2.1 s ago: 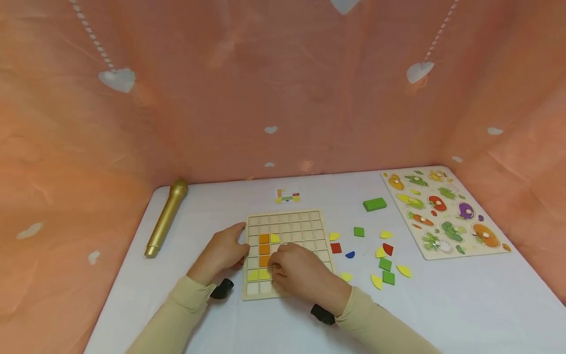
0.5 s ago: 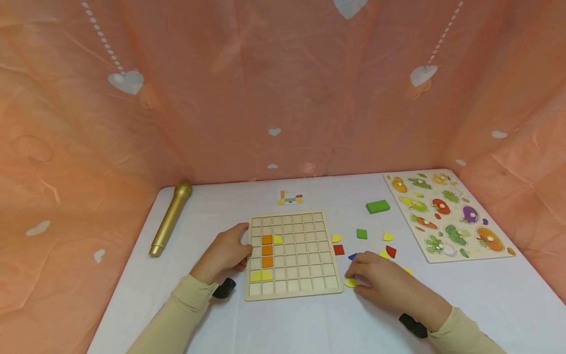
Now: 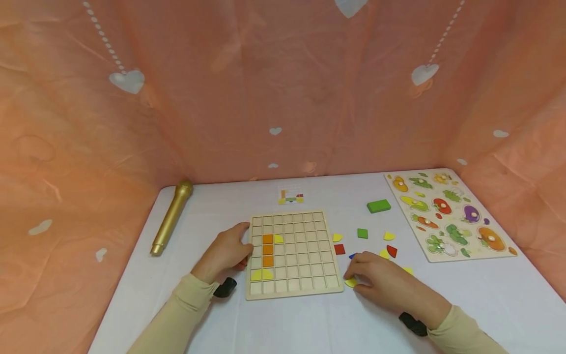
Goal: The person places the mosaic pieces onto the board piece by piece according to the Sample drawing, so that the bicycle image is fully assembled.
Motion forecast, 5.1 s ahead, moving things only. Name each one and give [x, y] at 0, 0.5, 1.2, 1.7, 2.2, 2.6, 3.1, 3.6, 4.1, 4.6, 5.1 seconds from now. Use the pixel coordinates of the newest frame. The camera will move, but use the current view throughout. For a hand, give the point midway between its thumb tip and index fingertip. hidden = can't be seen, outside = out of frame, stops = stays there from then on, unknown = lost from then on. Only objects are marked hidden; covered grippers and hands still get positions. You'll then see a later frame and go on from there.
yellow quarter-circle piece: [351, 282] [339, 280] [257, 283] stops
yellow quarter-circle piece: [389, 236] [389, 236] [389, 236] [389, 236] [389, 236] [389, 236] [389, 236] [389, 236] [388, 236] [388, 235] [368, 235]
right hand: [347, 286] [335, 284] [254, 285] [252, 288] [253, 287] [253, 287] [264, 279] [333, 263] [379, 240] [380, 240] [360, 241]

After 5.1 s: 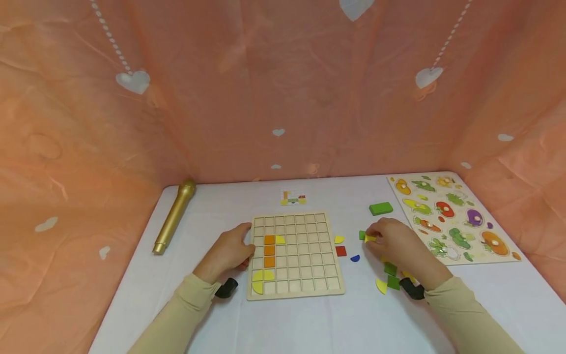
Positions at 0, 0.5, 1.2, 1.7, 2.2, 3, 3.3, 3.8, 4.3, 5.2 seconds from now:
yellow quarter-circle piece: [371, 238] [292, 266] [268, 285] stops
green square piece: [394, 282] [394, 282] [394, 282] [394, 282] [394, 282] [394, 282] [394, 282] [393, 283] [394, 282] [315, 267]
right hand: [362, 243] [287, 269] [265, 288] [265, 287] [266, 287] [348, 281] [378, 288] [387, 290] [388, 289] [311, 270]

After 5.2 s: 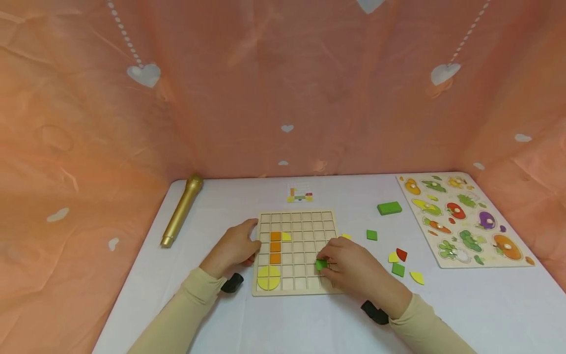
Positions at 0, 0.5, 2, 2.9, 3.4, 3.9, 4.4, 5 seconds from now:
green square piece: [321, 265] [289, 269] stops
green square piece: [398, 269] [398, 269] [398, 269] [398, 269] [398, 269] [386, 270] [335, 261] [302, 267]
right hand: [317, 268] [284, 272] [284, 270] [386, 273] [393, 275] [380, 273] [334, 263] [299, 268]

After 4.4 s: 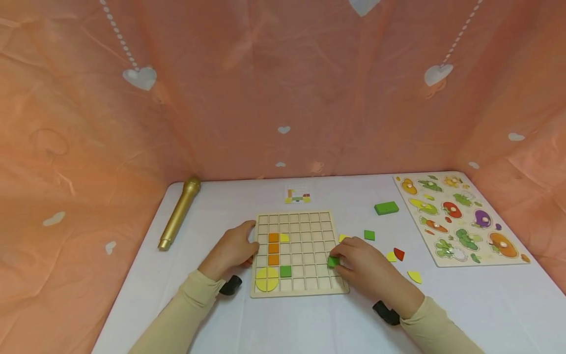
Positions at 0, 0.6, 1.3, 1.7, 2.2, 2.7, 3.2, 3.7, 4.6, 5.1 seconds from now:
green square piece: [333, 262] [301, 268] stops
right hand: [332, 264] [297, 269] [294, 272] [294, 272] [294, 272] [296, 269] [341, 244] [361, 236] stops

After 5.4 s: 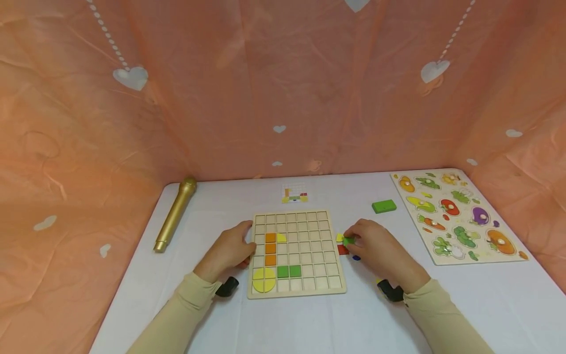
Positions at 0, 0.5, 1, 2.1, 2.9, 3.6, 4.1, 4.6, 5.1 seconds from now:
green square piece: [348, 240] [315, 264] [307, 269] stops
right hand: [342, 244] [311, 267] [302, 271] [301, 272] [305, 268] [384, 254] [391, 256] [395, 262] [396, 261]

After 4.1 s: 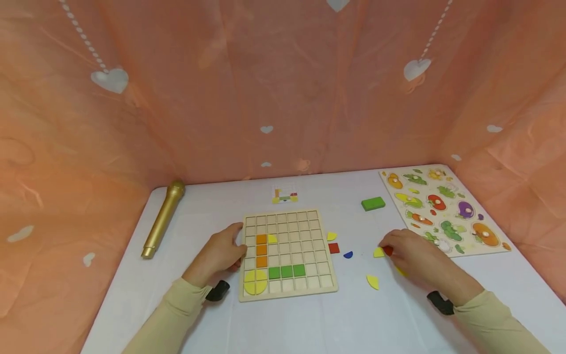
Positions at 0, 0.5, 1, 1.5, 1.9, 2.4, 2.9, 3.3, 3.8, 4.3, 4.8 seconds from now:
red quarter-circle piece: [388, 250] [390, 253] [390, 254] [352, 248] [313, 254] stops
right hand: [381, 253] [385, 259] [386, 258] [349, 250] [312, 256] [305, 260] [305, 260] [306, 261] [306, 261] [327, 253] [329, 251]

